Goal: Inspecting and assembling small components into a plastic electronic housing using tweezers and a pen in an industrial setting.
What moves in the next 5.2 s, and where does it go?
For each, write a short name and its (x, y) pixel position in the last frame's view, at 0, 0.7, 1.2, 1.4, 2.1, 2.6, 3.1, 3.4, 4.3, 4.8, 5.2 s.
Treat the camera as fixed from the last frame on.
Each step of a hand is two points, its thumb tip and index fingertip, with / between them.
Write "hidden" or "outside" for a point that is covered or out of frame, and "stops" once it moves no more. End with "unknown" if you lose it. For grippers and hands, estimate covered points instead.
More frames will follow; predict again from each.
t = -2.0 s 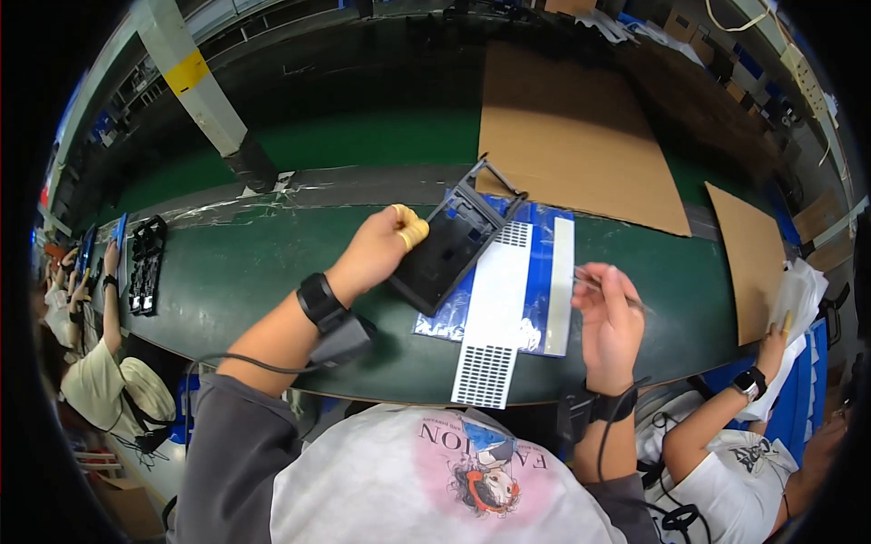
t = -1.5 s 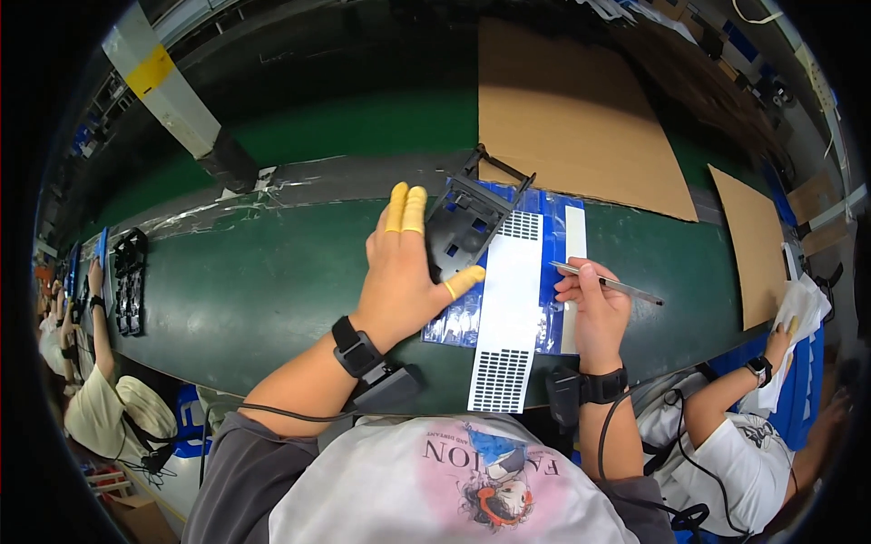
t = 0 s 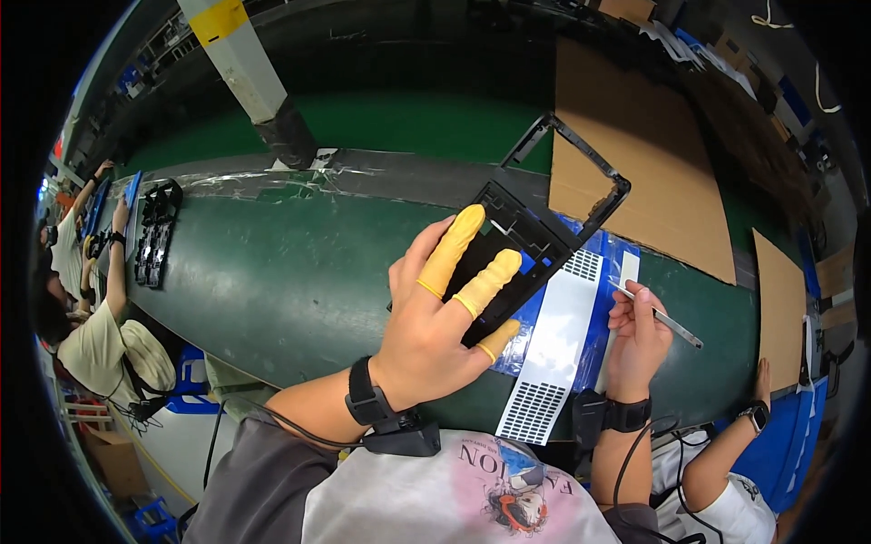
black plastic housing: (524, 238) (518, 248) (543, 248) (558, 286) (579, 288) (580, 292) (560, 261) (514, 230) (481, 242) (472, 243) (484, 244)
metal tweezers: (659, 316) (615, 312) (661, 320) (654, 302) (666, 244) (677, 246) (658, 272) (631, 337) hidden hidden (653, 340)
left hand: (496, 326)/(515, 260) (486, 332)/(517, 276) (526, 351)/(524, 264) (521, 368)/(521, 255) (483, 364)/(503, 266) (485, 369)/(502, 280) (528, 393)/(491, 231) (497, 358)/(469, 210) (446, 287)/(478, 216) (441, 260)/(469, 214) (454, 254)/(482, 220)
right hand: (645, 290)/(631, 284) (580, 316)/(590, 266) (586, 321)/(604, 263) (558, 292)/(554, 277) (623, 232)/(591, 231) (632, 232)/(600, 235) (557, 274)/(563, 261) (540, 324)/(536, 269) (717, 521)/(711, 530) (720, 414)/(676, 412) (683, 306)/(618, 335)

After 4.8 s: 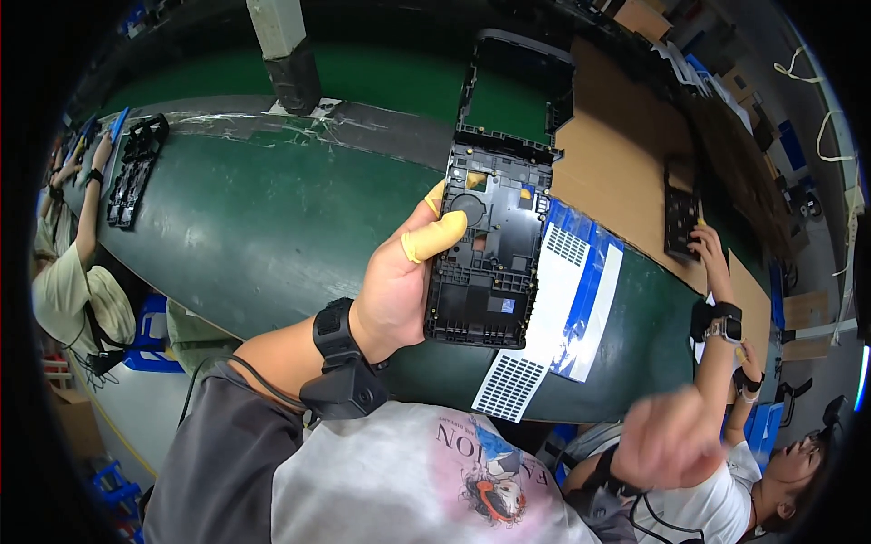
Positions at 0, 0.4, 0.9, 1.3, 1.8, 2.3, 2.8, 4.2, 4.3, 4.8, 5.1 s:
black plastic housing: (498, 204) (521, 209) (525, 223) (516, 231) (513, 234) (512, 241) (527, 236) (505, 231) (505, 231) (519, 224) (511, 224)
metal tweezers: hidden (639, 332) (631, 301) (636, 286) (634, 293) (631, 288) (634, 285) hidden hidden (640, 288) (627, 282)
left hand: (468, 213)/(495, 177) (477, 212)/(504, 186) (475, 219)/(495, 188) (466, 208)/(483, 197) (464, 207)/(483, 201) (464, 211)/(485, 206) (478, 209)/(493, 192) (500, 226)/(511, 194) (506, 243)/(512, 195) (508, 278)/(503, 179) (477, 200)/(497, 187)
right hand: (702, 404)/(663, 397) (669, 305)/(606, 322) (607, 278)/(610, 260) (616, 268)/(611, 260) (616, 275)/(622, 276) (611, 272)/(613, 270) (629, 280)/(625, 267) unknown

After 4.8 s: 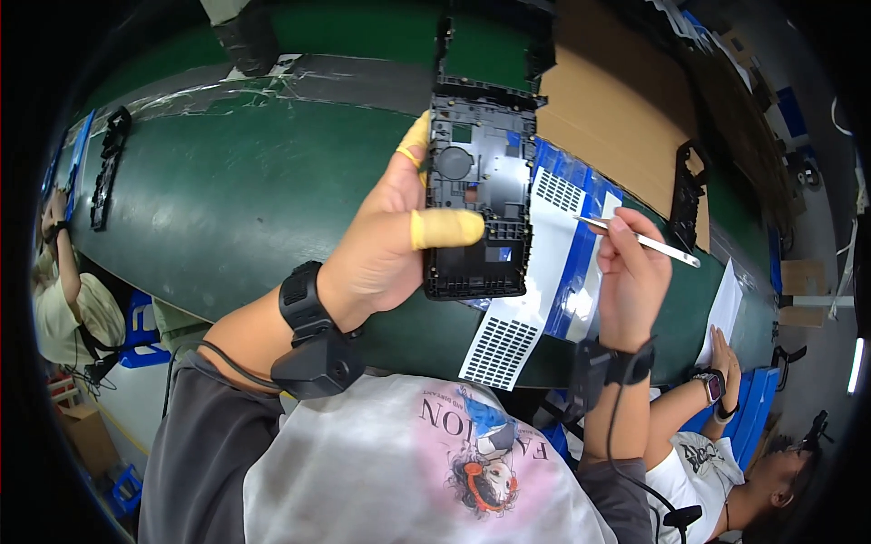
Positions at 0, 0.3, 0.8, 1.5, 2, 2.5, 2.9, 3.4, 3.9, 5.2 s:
black plastic housing: (483, 163) (471, 164) (471, 174) (478, 193) (474, 194) (486, 195) (494, 195) (474, 27) (430, 11) (430, 11)
black plastic housing: (687, 197) (687, 197) (687, 197) (687, 197) (687, 197) (687, 197) (687, 197) (687, 197) (686, 194) (475, 188)
metal tweezers: (637, 239) (622, 232) (622, 229) (571, 241) (567, 241) (566, 239) (647, 264) (647, 312) (641, 302) (618, 217)
left hand: (480, 232)/(470, 117) (438, 142)/(465, 126) (442, 145)/(469, 135) (458, 160)/(489, 143) (455, 158)/(494, 139) unknown
right hand: (621, 221)/(621, 210) (606, 216)/(607, 209) (606, 214)/(605, 206) (547, 228)/(553, 198) (538, 226)/(545, 197) (533, 225)/(539, 197) (636, 246)/(634, 227) (640, 295)/(638, 286) (630, 286)/(630, 277) (596, 201)/(595, 193)

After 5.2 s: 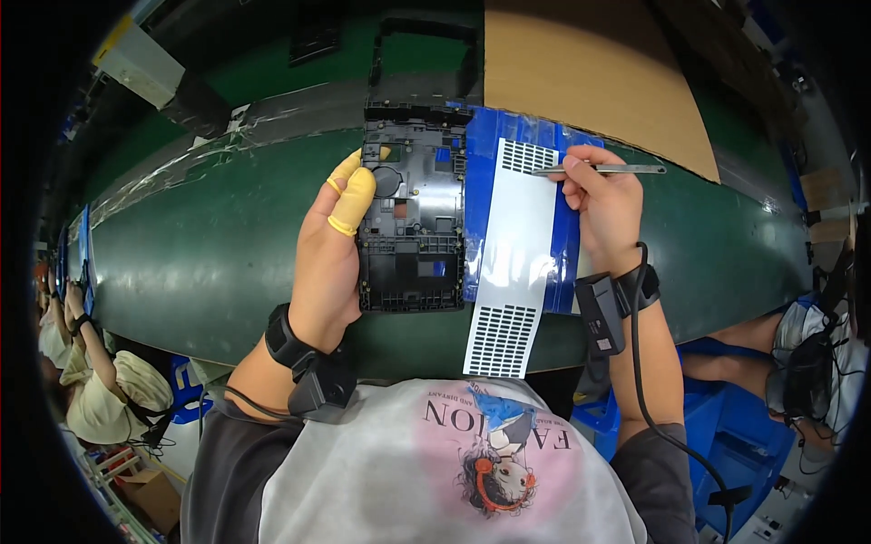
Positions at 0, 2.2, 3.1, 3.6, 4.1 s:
black plastic housing: (415, 184) (385, 212) (380, 186) (375, 194) (360, 237)
metal tweezers: (602, 169) (523, 244) (592, 166) (601, 173) (536, 218)
left hand: (365, 170)/(382, 150) (403, 183)/(419, 157) (371, 173)/(398, 150) (372, 168)/(409, 147) (396, 189)/(429, 161)
right hand: (572, 157)/(571, 150) (482, 243)/(484, 213) (560, 157)/(560, 145) (576, 165)/(574, 149) (496, 211)/(496, 183)

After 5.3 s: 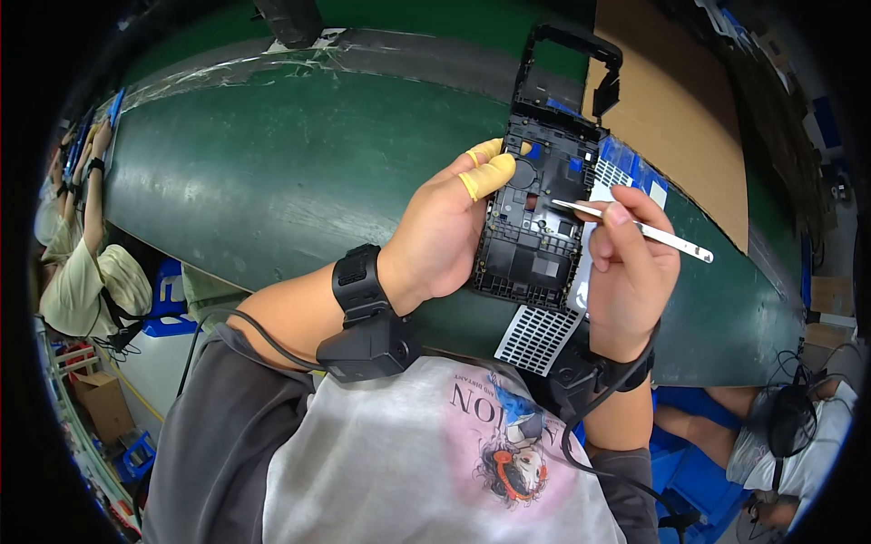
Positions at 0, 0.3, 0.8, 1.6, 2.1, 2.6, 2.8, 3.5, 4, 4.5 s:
black plastic housing: (547, 184) (583, 173) outside stops
metal tweezers: (634, 228) (712, 281) (695, 298) (679, 206) (671, 214) (681, 214) (674, 212) (671, 213) (685, 215) (730, 242)
left hand: (512, 158)/(533, 145) (521, 192)/(531, 149) (484, 25)/(484, 11) (477, 115)/(498, 110) unknown
right hand: (613, 209)/(613, 186) (709, 266)/(707, 249) (694, 282)/(692, 272) (656, 190)/(657, 183) (646, 199)/(649, 191) (668, 198)/(668, 191) (655, 198)/(655, 193) (647, 198)/(648, 190) (666, 198)/(665, 190) (725, 222)/(721, 216)

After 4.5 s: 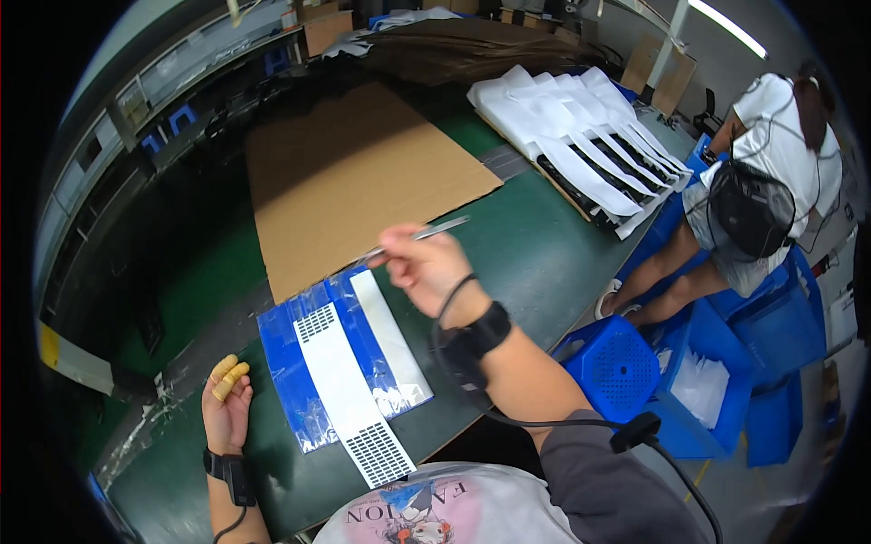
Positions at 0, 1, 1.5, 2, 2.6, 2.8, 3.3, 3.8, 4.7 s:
metal tweezers: (415, 237) (664, 398) (614, 353) (420, 189) (373, 241) stops
left hand: (225, 376)/(232, 359) (598, 239)/(595, 207) (351, 337)/(360, 311) (233, 362)/(238, 346) unknown
right hand: (388, 238)/(386, 236) (664, 393)/(662, 388) (610, 351)/(604, 344) (416, 178)/(408, 177) (374, 229)/(371, 234) (370, 229)/(367, 233) (360, 228)/(360, 233) stops

